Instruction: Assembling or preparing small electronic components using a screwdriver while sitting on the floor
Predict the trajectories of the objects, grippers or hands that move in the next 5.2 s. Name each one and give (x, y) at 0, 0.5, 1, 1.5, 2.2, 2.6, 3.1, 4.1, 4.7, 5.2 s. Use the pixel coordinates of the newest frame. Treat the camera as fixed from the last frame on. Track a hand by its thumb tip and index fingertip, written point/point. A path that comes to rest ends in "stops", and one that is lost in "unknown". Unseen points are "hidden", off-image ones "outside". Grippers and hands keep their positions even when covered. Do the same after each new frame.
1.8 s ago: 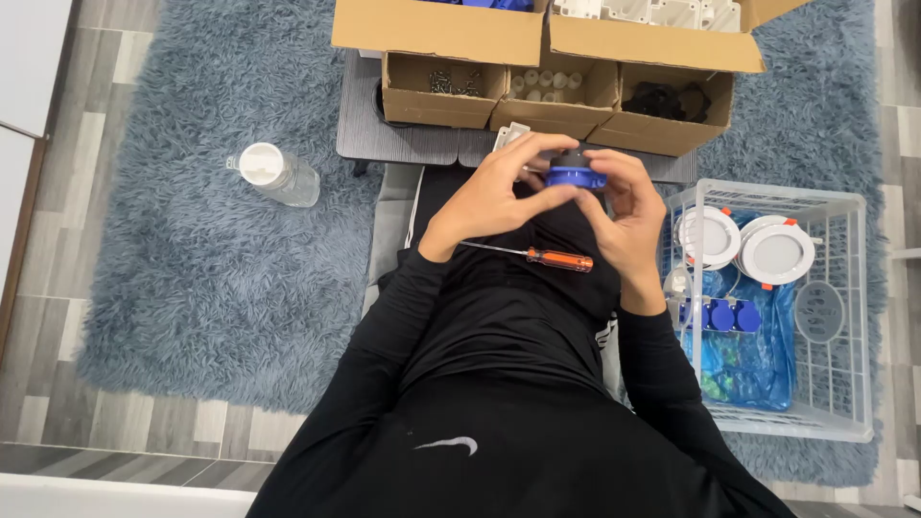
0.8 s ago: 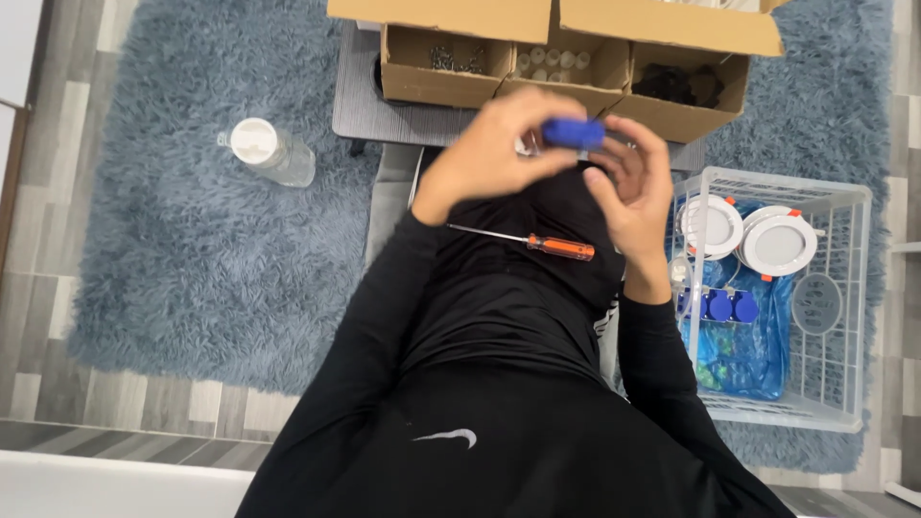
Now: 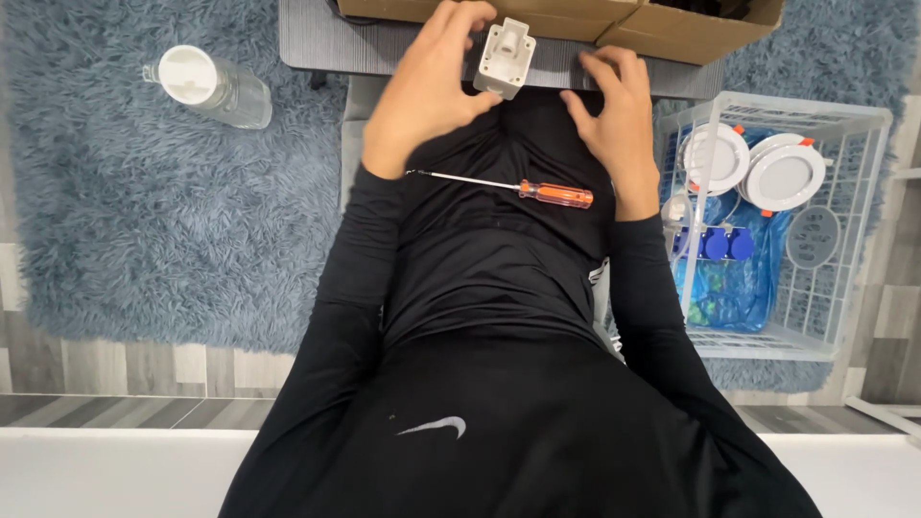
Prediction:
white plastic socket housing: (505, 59) (519, 67) (533, 74) (535, 77) (533, 79) (531, 80) (530, 79) (534, 80) (539, 73) (532, 81)
left hand: (491, 97)/(490, 18) (527, 98)/(515, 29) (553, 121)/(523, 42) (546, 107)/(537, 55) (540, 108)/(538, 53) (539, 107)/(537, 59) (537, 106)/(534, 60) (537, 106)/(537, 60) (540, 107)/(536, 57) (532, 109)/(541, 27)
right hand: (568, 96)/(582, 58) (574, 88)/(578, 73) (551, 71)/(551, 60) (545, 66)/(542, 55) (536, 67)/(532, 57) (537, 65)/(530, 57) (538, 66)/(532, 56) (539, 71)/(533, 62) (539, 70)/(532, 65) (601, 55)/(602, 43)

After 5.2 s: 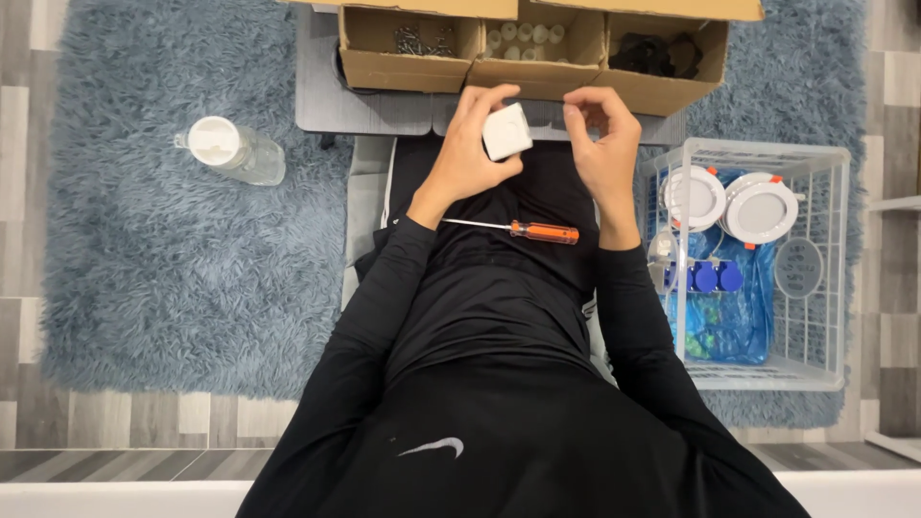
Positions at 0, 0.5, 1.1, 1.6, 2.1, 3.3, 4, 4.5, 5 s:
right hand: (568, 109)/(568, 100) (550, 112)/(547, 104) (517, 106)/(509, 99) (514, 100)/(504, 96) (515, 98)/(503, 93) (514, 98)/(504, 96) stops

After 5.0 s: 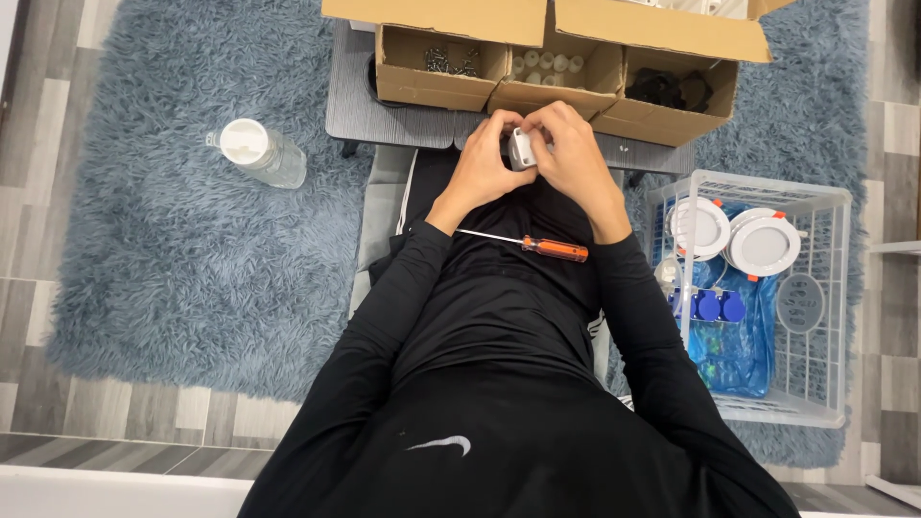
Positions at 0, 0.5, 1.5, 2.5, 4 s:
white plastic socket housing: (522, 148) (523, 148) (530, 147) (526, 145) (554, 139)
left hand: (539, 176)/(521, 125) (539, 176)/(522, 125) (531, 171)/(519, 133) (528, 168)/(517, 120) (547, 162)/(555, 101)
right hand: (534, 133)/(526, 131) (535, 133)/(527, 132) (556, 134)/(551, 126) (565, 129)/(560, 121) (548, 175)/(571, 105)

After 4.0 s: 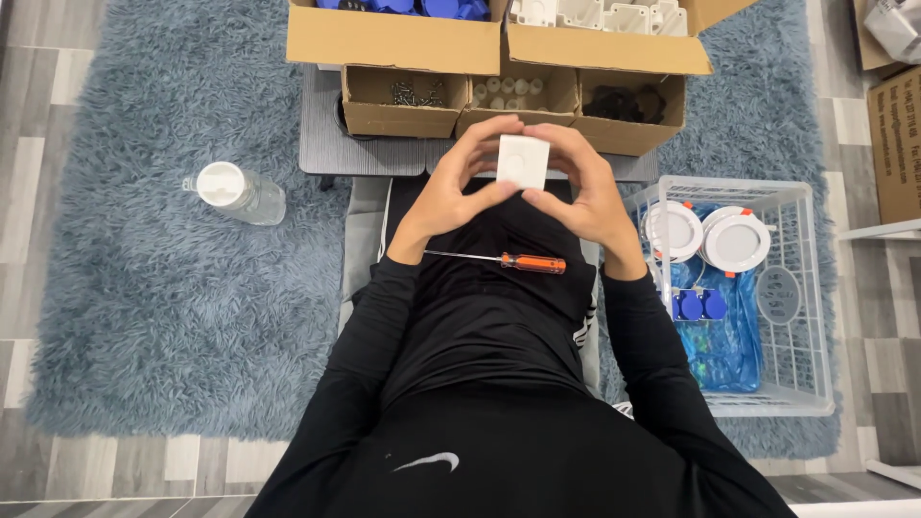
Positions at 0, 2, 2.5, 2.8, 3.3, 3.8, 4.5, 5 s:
assembled white socket with blue lid: (715, 304) (715, 304) (716, 296) (715, 311) (535, 193) (459, 158) (482, 167) (479, 166)
left hand: (518, 184)/(519, 126) (524, 198)/(530, 175) (522, 202)/(529, 181) (494, 174)/(496, 148) (525, 218)/(525, 160) (474, 181)/(461, 135) (476, 159)/(481, 148) (470, 159)/(483, 145)

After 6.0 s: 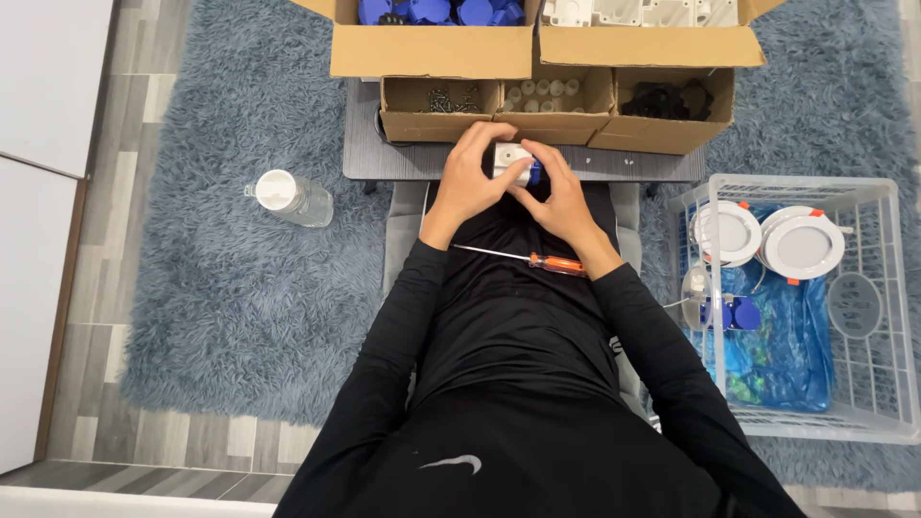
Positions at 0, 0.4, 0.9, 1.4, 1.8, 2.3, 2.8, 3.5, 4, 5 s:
orange-handled screwdriver: (538, 260) (538, 260) (538, 260) (538, 260) (538, 260) (571, 236) (622, 199) (631, 199) (635, 198) (627, 198)
left hand: (527, 161)/(515, 137) (521, 160)/(516, 143) (520, 154)/(525, 147) (537, 147)/(530, 146) (532, 179)/(530, 157) (528, 178)/(523, 157) stops
right hand: (507, 187)/(523, 144) (507, 187)/(522, 144) (507, 186)/(523, 143) (512, 188)/(528, 146) (536, 229)/(544, 206) (593, 241)/(597, 229) (661, 202)/(657, 191) (673, 199)/(667, 190) (672, 195)/(665, 187) (658, 201)/(664, 191)

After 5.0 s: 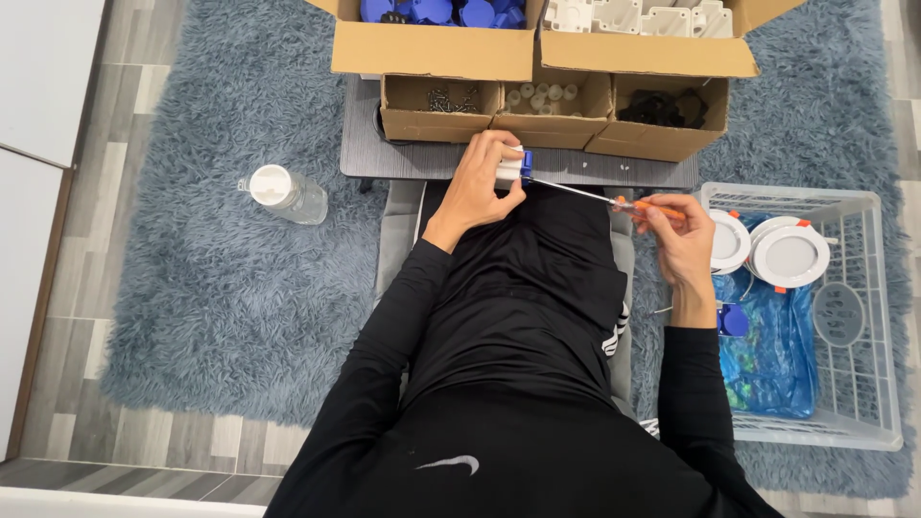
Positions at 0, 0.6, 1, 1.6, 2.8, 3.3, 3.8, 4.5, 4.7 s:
left hand: (521, 181)/(520, 158) (517, 183)/(516, 159) (516, 183)/(525, 138) (517, 184)/(524, 147) (523, 182)/(526, 145) (524, 180)/(524, 144) (518, 184)/(523, 145) (524, 188)/(537, 150) (521, 188)/(530, 148)
right hand: (650, 207)/(656, 197) (645, 204)/(651, 186) (653, 194)/(647, 188) (654, 199)/(655, 187) (658, 199)/(662, 183) (659, 193)/(660, 182) (655, 197)/(663, 178) (659, 195)/(652, 197) (647, 213)/(659, 191)

